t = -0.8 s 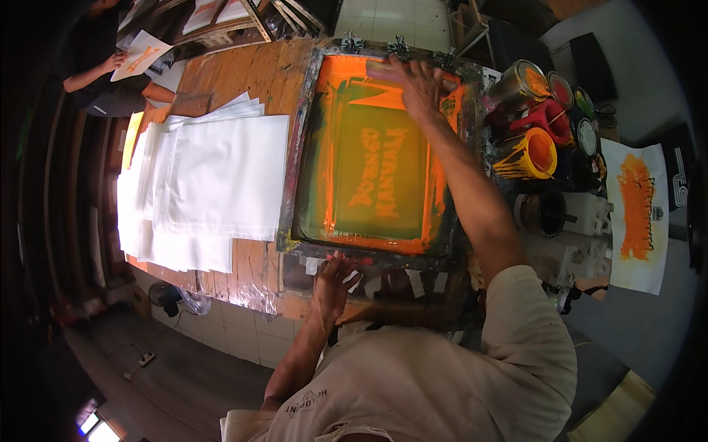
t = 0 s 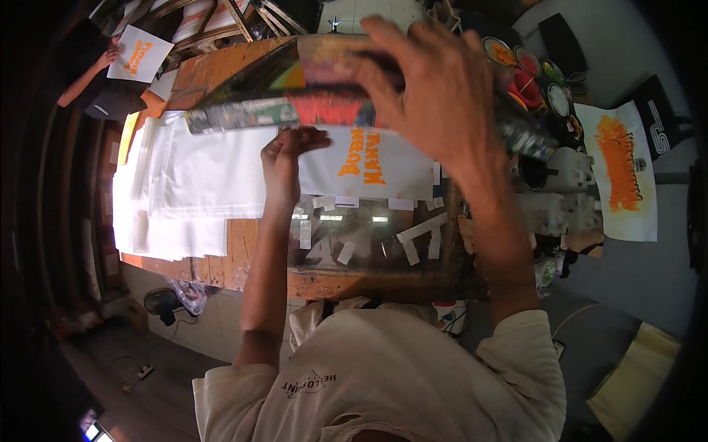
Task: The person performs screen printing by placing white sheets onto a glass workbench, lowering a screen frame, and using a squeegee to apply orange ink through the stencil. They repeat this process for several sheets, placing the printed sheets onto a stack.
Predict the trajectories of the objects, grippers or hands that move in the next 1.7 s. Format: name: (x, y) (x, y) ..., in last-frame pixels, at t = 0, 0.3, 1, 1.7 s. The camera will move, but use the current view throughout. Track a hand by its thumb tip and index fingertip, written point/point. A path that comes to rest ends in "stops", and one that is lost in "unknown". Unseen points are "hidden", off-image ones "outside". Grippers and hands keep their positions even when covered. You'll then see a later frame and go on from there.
screen printing frame: (360, 94) (336, 14) (362, 21) (384, 20)
white sheet with orange print: (363, 161) (372, 143) (177, 144) (177, 144)
blank white sheet: (215, 170) (215, 170) (237, 173) (263, 156)
left hand: (297, 134)/(306, 135) (309, 146)/(299, 148) (270, 193)/(257, 189) (319, 177)/(309, 161)
right hand: (359, 75)/(372, 35) outside outside outside

